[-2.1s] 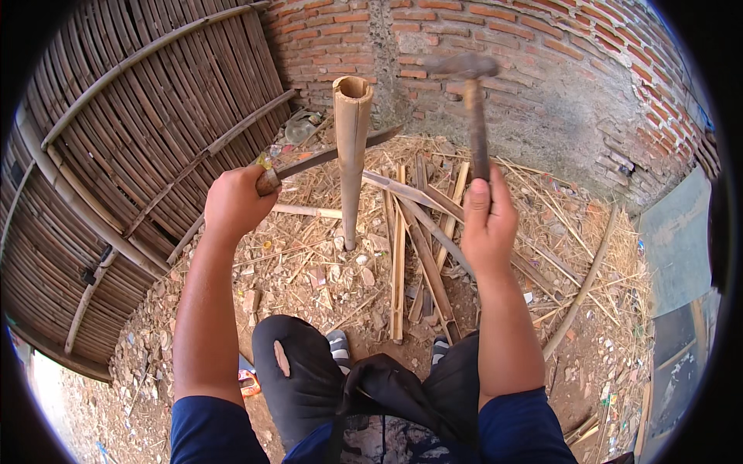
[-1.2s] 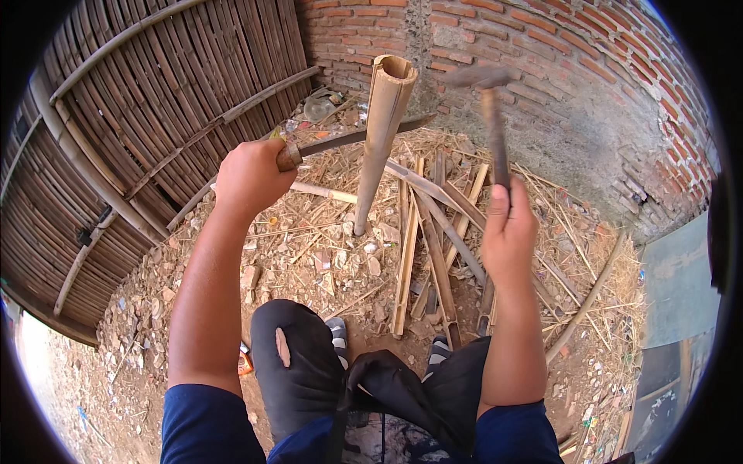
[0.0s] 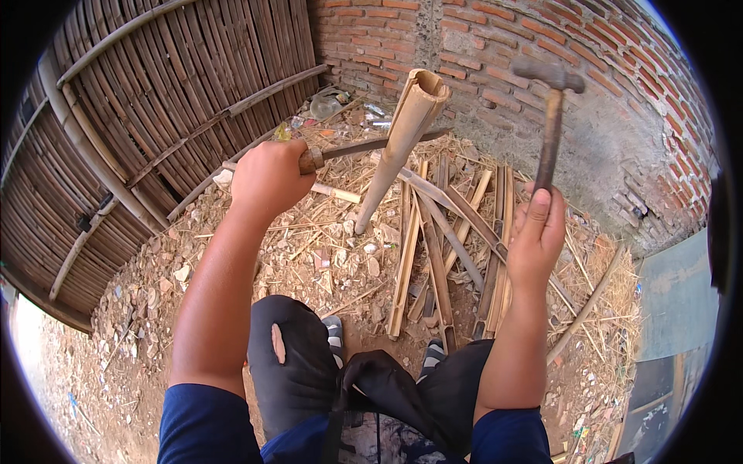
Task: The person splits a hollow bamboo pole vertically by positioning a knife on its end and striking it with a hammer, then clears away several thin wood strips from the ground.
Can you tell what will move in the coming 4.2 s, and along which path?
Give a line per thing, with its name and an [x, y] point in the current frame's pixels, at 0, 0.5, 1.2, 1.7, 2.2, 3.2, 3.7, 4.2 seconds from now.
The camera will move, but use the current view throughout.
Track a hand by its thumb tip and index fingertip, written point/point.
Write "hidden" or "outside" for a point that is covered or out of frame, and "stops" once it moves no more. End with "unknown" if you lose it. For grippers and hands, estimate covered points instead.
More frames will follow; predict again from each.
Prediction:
wooden-handled hammer: [554, 124] [576, 133] [481, 147] [492, 136] [524, 128] [549, 130] [547, 135] [545, 144]
left hand: [306, 172]/[292, 168] [304, 175]/[293, 168] [310, 166]/[300, 159] [306, 164]/[299, 159] [313, 168]/[304, 160] [316, 173]/[308, 162] stops
right hand: [533, 190]/[522, 190] [536, 196]/[525, 195] [486, 195]/[484, 203] [496, 195]/[491, 201] [516, 188]/[509, 189] [530, 191]/[516, 196] [519, 193]/[508, 195] [516, 198]/[511, 193]

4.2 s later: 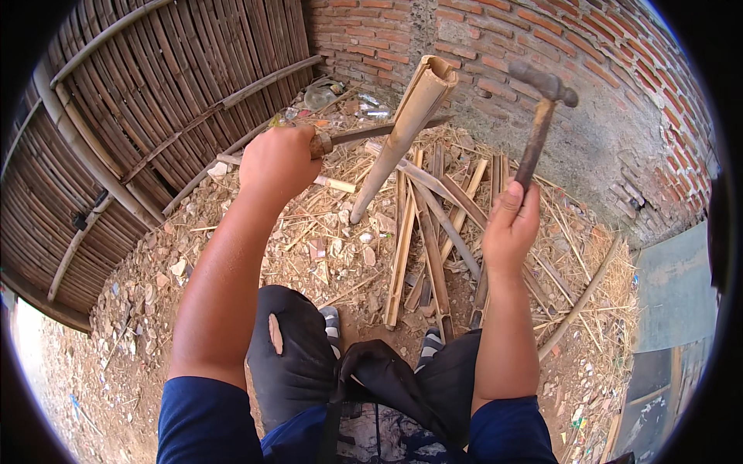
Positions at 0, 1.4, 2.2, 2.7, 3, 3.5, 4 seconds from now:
wooden-handled hammer: [539, 129] [551, 127] [528, 118] [555, 126] [481, 137] [499, 129] [503, 127]
right hand: [509, 183]/[505, 178] [517, 178]/[506, 182] [519, 176]/[511, 185] [530, 177]/[513, 185] [497, 182]/[496, 193] [504, 177]/[497, 189] [505, 177]/[499, 180]

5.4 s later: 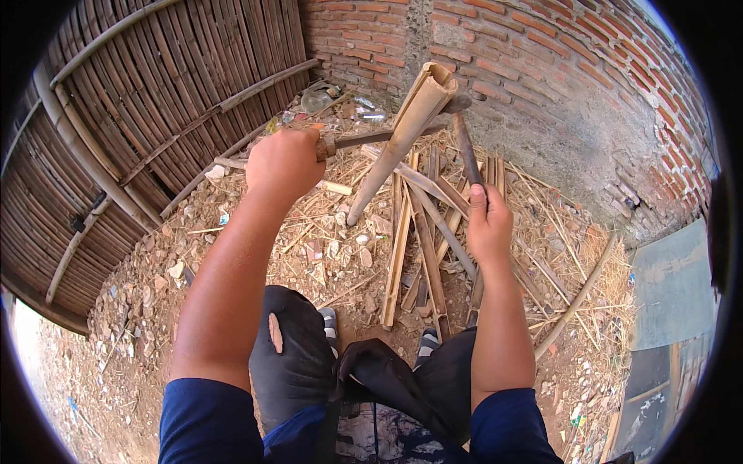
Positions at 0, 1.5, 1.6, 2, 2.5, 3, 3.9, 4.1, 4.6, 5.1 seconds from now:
wooden-handled hammer: [463, 139] [518, 127] [541, 135] [520, 127] [516, 134] [503, 130] [527, 134] [459, 149] stops
right hand: [479, 184]/[474, 192] [511, 178]/[493, 193] [521, 183]/[501, 191] [501, 180]/[489, 193] [510, 178]/[493, 195] [506, 181]/[489, 194] [500, 185]/[494, 193] [473, 187]/[477, 198] [470, 186]/[476, 195] [467, 187]/[473, 201]

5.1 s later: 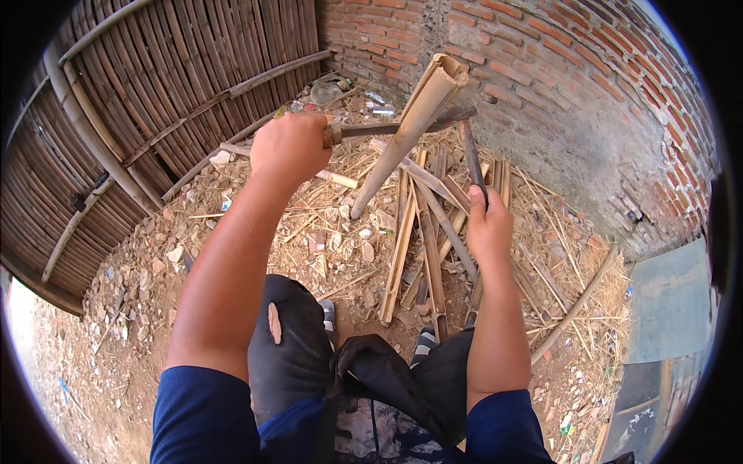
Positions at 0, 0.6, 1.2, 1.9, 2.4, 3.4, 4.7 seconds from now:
wooden-handled hammer: [469, 145] [518, 130] [554, 131] [462, 151] [463, 149] [462, 150] [560, 127]
right hand: [478, 187]/[482, 201] [508, 180]/[501, 191] [527, 180]/[511, 189] [474, 189]/[473, 201] [482, 187]/[477, 199] [469, 186]/[471, 201] [524, 176]/[510, 184]

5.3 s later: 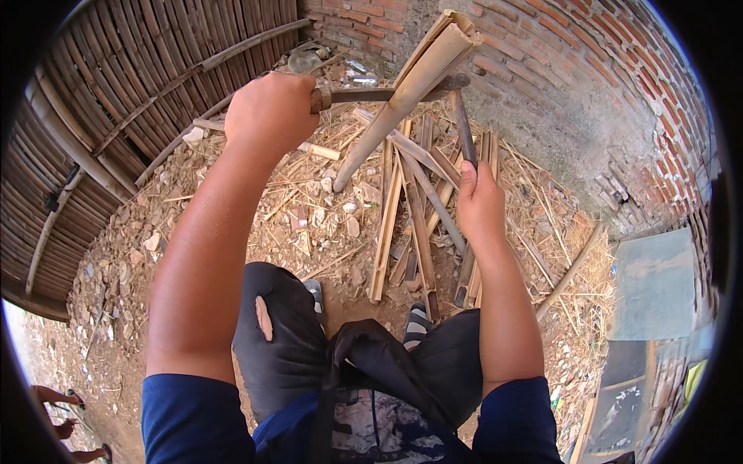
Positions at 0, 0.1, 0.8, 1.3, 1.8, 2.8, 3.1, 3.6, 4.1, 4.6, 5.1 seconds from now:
wooden-handled hammer: [462, 119] [478, 102] [515, 107] [462, 123] [564, 93] [506, 85] [460, 113] stops
left hand: [301, 114]/[296, 105] [298, 116]/[293, 107] [301, 118]/[299, 109] [305, 118]/[302, 111] [316, 123]/[296, 108] [308, 119]/[293, 109] [308, 121]/[301, 109] [309, 127]/[302, 114] stops
right hand: [489, 152]/[484, 172] [494, 145]/[488, 165] [502, 155]/[493, 170] [480, 162]/[479, 171] [559, 143]/[532, 150] [509, 136]/[504, 151] [474, 153]/[476, 164] [465, 158]/[469, 168] [465, 159]/[467, 171] [463, 158]/[465, 169] [469, 157]/[469, 171]

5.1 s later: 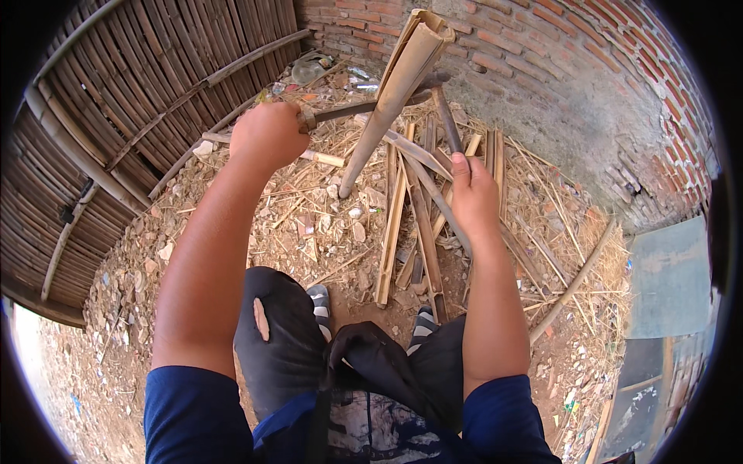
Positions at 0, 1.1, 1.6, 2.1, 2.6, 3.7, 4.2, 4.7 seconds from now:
wooden-handled hammer: [446, 115] [466, 99] [472, 100] [457, 110] [456, 114] [511, 91] [498, 89] [510, 93]
long-bladed knife: [353, 110] [354, 114] [357, 113] [364, 121] [360, 110] [348, 108] [353, 112] [358, 123]
hollow bamboo pole: [387, 107] [388, 110] [392, 110] [399, 118] [393, 109] [382, 105] [387, 106] [394, 112]
left hand: [302, 136]/[290, 128] [301, 138]/[291, 131] [302, 139]/[295, 129] [309, 137]/[299, 129] [302, 132]/[298, 121] [296, 136]/[289, 126] [302, 138]/[291, 131] [310, 150]/[299, 145]
right hand: [459, 155]/[462, 170] [480, 145]/[472, 167] [483, 146]/[476, 167] [471, 148]/[466, 168] [468, 153]/[465, 166] [497, 145]/[484, 159] [501, 140]/[486, 157] [506, 145]/[485, 160]

